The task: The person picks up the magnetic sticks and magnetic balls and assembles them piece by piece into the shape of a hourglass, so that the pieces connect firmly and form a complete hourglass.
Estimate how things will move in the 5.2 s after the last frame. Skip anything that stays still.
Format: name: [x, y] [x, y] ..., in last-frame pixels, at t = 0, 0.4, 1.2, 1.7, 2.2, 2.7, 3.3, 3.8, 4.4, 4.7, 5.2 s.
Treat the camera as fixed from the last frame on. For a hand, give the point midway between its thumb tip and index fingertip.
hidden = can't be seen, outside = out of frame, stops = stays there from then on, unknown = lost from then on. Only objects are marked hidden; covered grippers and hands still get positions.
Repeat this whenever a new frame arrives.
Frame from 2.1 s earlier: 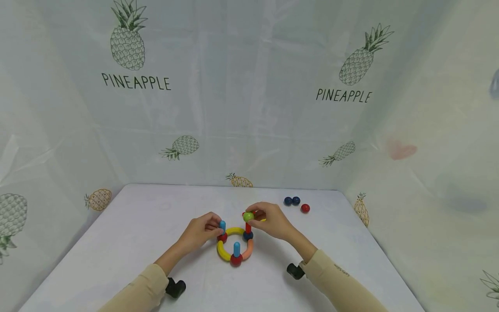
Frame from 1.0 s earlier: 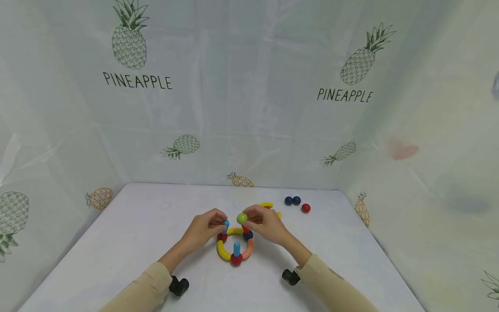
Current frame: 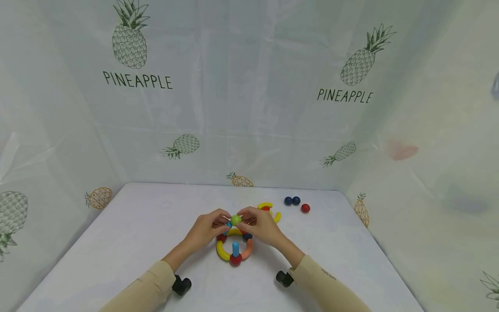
right hand: [237, 223] [237, 224] [240, 225] [243, 230] [241, 238] [237, 246] [236, 250] [239, 244] [240, 241] stops

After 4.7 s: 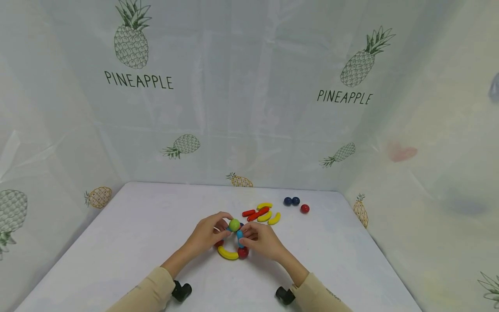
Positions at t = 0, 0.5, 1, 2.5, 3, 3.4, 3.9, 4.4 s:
right hand: [240, 241] [241, 239] [242, 238] [262, 217] [262, 213] [261, 215] stops

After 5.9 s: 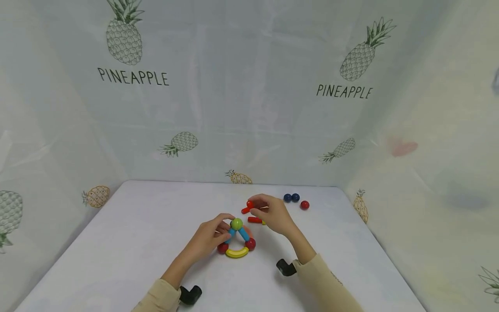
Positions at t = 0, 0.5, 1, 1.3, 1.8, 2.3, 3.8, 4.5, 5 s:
short red magnetic stick: [250, 205] [244, 212] [240, 213] stops
left hand: [233, 230] [233, 231] [232, 231] [232, 231] [233, 230] [233, 229] [237, 216] stops
right hand: [250, 209] [243, 214] [240, 215] [239, 215] [238, 215] [238, 215] [239, 216] [259, 215] [295, 210]

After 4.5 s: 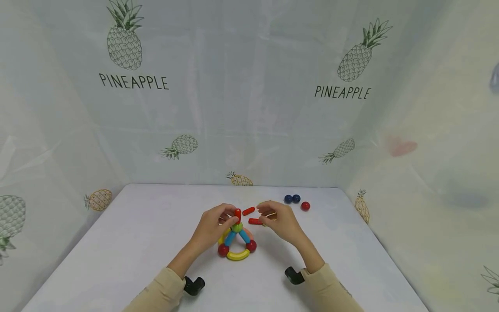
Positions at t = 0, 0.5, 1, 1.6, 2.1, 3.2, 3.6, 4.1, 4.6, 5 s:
red magnetic ball: [305, 205] [304, 206] [304, 206] [303, 210] [289, 206] [241, 204] [238, 205] [236, 206] [234, 206] [231, 206]
left hand: [238, 218] [238, 218] [237, 218] [238, 218] [237, 218] [237, 219] [237, 219] [236, 216] [234, 207] [231, 208]
right hand: [259, 216] [296, 211] [303, 210] [305, 213] [290, 209] [244, 207] [242, 209] stops

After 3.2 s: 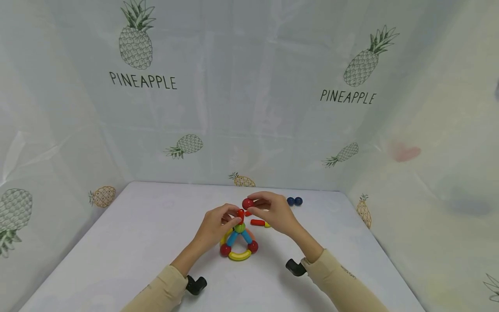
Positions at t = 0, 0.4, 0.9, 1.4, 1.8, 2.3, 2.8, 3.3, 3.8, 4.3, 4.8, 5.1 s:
red magnetic ball: [247, 204] [244, 205] [242, 206] [240, 206] [237, 206] [230, 207] [226, 208] stops
short red magnetic stick: [257, 223] [257, 223] [257, 223] [257, 223] [257, 223] [257, 223] [257, 223] [257, 222] [257, 223] [257, 219] [255, 214] [250, 211]
left hand: [241, 219] [241, 219] [241, 217] [239, 207] [236, 208] [230, 208] [225, 209] stops
right hand: [249, 207] [247, 209] [245, 210] [243, 210] [243, 211] [250, 214] [256, 221] [256, 224] [256, 227] [256, 223] [255, 218] [250, 214]

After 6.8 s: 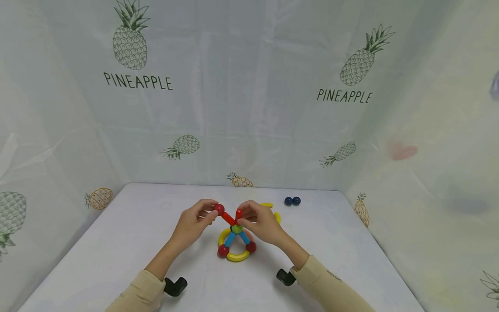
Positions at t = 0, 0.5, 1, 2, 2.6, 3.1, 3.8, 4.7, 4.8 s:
dark blue magnetic ball: [296, 201] [296, 201] [296, 201] [296, 201] [296, 202] [299, 207] [284, 203] [247, 205] [245, 205]
right hand: [238, 219] [238, 219] [249, 217] [297, 204] [297, 205] [300, 211] [284, 206] [247, 209] [245, 210]

